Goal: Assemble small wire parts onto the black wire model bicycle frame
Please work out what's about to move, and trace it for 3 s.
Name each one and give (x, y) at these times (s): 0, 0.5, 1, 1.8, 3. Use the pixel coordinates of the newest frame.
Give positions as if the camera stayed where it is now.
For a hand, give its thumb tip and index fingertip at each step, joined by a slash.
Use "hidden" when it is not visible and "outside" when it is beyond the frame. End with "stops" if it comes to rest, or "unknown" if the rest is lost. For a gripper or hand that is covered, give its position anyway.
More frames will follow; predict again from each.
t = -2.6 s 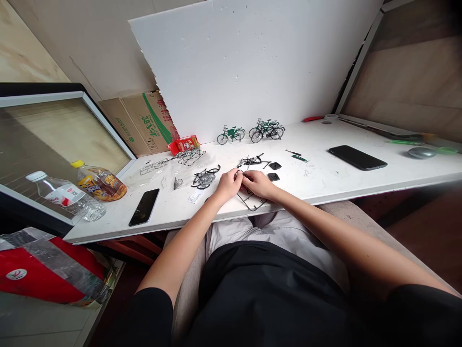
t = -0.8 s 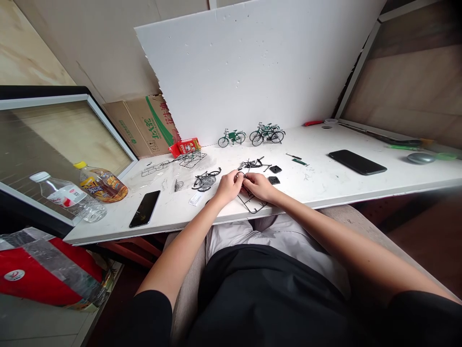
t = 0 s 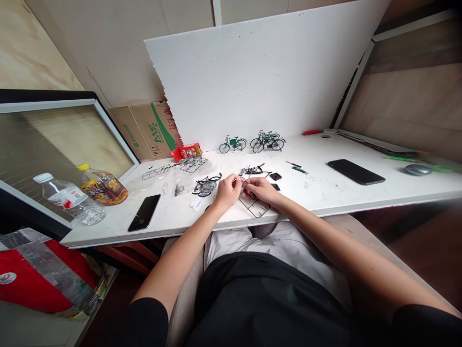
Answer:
right hand: (242, 184)/(245, 192) (244, 181)/(245, 183) (243, 182)/(246, 189) (245, 179)/(244, 186) (243, 182)/(248, 190)

